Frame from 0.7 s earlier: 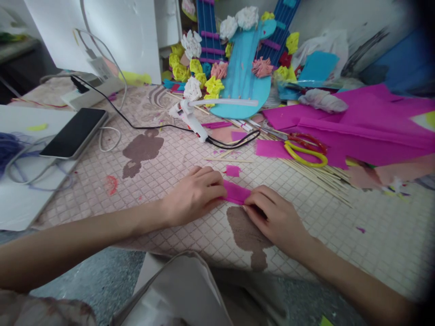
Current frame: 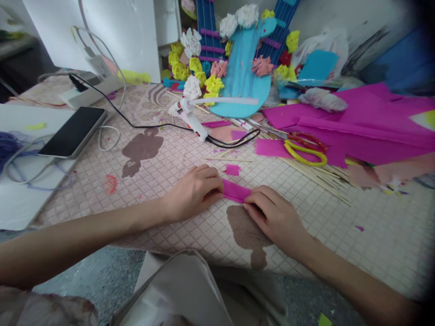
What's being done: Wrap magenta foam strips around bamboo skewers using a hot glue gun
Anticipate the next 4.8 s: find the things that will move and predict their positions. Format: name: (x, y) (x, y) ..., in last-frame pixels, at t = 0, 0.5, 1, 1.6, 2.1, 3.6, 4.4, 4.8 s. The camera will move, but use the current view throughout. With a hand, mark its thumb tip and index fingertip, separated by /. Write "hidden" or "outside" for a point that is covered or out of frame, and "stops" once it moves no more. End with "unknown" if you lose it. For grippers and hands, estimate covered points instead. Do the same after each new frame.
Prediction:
left hand: (223, 193)/(222, 195) (223, 191)/(224, 194) (223, 187)/(224, 192) (225, 190)/(226, 193) (228, 189)/(225, 194) (233, 190)/(232, 187) (234, 184)/(230, 183) (234, 178)/(234, 178)
right hand: (248, 204)/(245, 207) (246, 205)/(244, 206) (250, 203)/(244, 206) (249, 203)/(245, 206) (247, 202)/(246, 200) (249, 195)/(248, 199) (251, 190)/(249, 192) (248, 190)/(247, 190)

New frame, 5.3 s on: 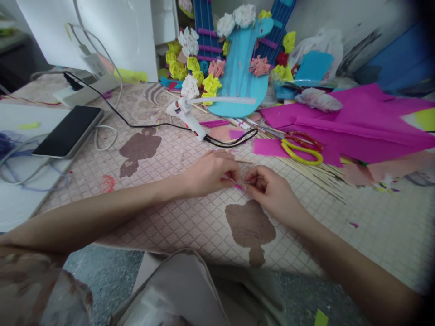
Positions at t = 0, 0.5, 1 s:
rolled magenta foam strip: (238, 186) (239, 186) (245, 170)
left hand: (237, 184)/(236, 183) (234, 178)/(234, 183) (244, 171)/(242, 163)
right hand: (243, 184)/(245, 181) (246, 187)/(248, 189) (257, 178)/(256, 182)

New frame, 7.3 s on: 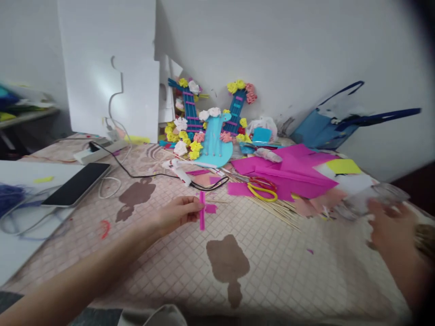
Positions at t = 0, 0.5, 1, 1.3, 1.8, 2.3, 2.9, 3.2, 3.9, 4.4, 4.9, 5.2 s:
rolled magenta foam strip: (202, 210) (159, 199) (144, 197) (145, 198) (147, 202) (146, 204) (146, 203) (145, 201) stops
white hot glue gun: (177, 170) (177, 170) (179, 165) (192, 178) (186, 194) (185, 190) (185, 194) (185, 200) (183, 203) (176, 211) (181, 207) (179, 205)
left hand: (207, 206)/(201, 210) (162, 196)/(157, 201) (146, 193)/(142, 198) (147, 194)/(144, 200) (150, 199)/(147, 203) (150, 200)/(147, 204) (149, 199)/(146, 204) (148, 198)/(144, 203) (148, 198)/(145, 202) (145, 195)/(142, 200) (144, 194)/(142, 199) (147, 196)/(143, 201)

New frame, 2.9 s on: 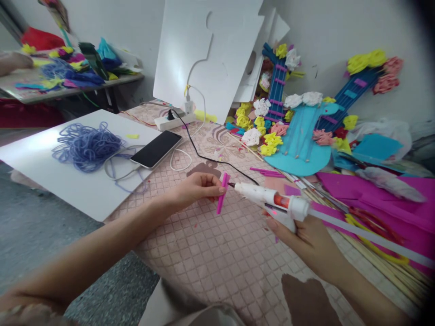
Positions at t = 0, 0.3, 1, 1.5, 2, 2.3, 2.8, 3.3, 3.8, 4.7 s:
white hot glue gun: (275, 202) (273, 209) (271, 214) (265, 223) (273, 220) (267, 214) (270, 202) (273, 200) (268, 219) (273, 182)
left hand: (228, 191)/(220, 194) (228, 189)/(219, 192) (227, 189)/(220, 191) (225, 184)/(217, 188) (224, 182)/(217, 186) (225, 186)/(218, 189) (226, 190)/(219, 193) (227, 193)/(220, 196) (226, 188)/(219, 190) (227, 196)/(221, 198)
right hand: (267, 218)/(263, 215) (267, 225)/(260, 222) (266, 231)/(256, 220) (265, 236)/(271, 244) (269, 235)/(270, 238) (266, 229)/(263, 228) (265, 220)/(263, 222) (266, 217)/(259, 210) (267, 235)/(259, 227) (266, 195)/(264, 196)

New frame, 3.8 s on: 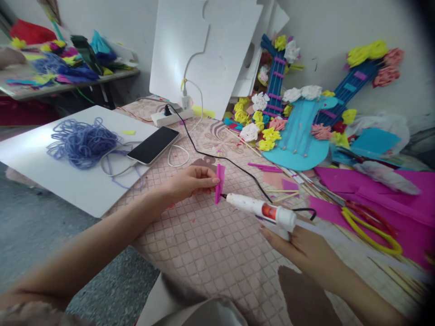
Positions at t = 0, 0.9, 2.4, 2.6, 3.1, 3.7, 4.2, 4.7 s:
rolled magenta foam strip: (220, 184) (221, 191) (235, 194) (234, 193) (237, 188) (282, 190) (280, 191) (278, 188)
white hot glue gun: (264, 213) (270, 176) (232, 146) (231, 146) (235, 145) (244, 147) stops
left hand: (223, 183)/(216, 185) (224, 191)/(218, 192) (239, 190)/(232, 192) (239, 189)/(231, 192) (240, 185)/(233, 188) (291, 191)/(280, 193) (285, 187)/(279, 190) (287, 187)/(275, 192)
right hand: (264, 228)/(256, 221) (263, 189)/(262, 190) (236, 158)/(235, 148) (235, 157)/(236, 145) (251, 161)/(248, 149) (282, 209)/(281, 180) (286, 204)/(277, 181) (289, 199)/(278, 199)

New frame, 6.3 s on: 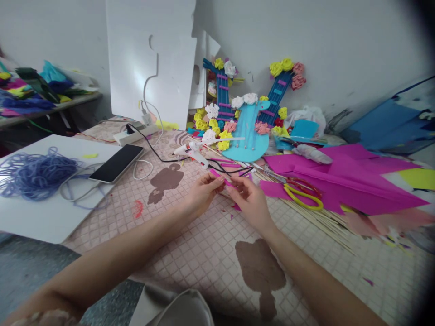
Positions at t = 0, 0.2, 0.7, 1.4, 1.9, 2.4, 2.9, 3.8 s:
right hand: (229, 188)/(228, 180) (233, 188)/(229, 183) (231, 189)/(228, 188) (230, 187)/(230, 188) (231, 187)/(227, 181) (233, 187)/(228, 177) (241, 178)/(231, 186) (230, 191)/(227, 191)

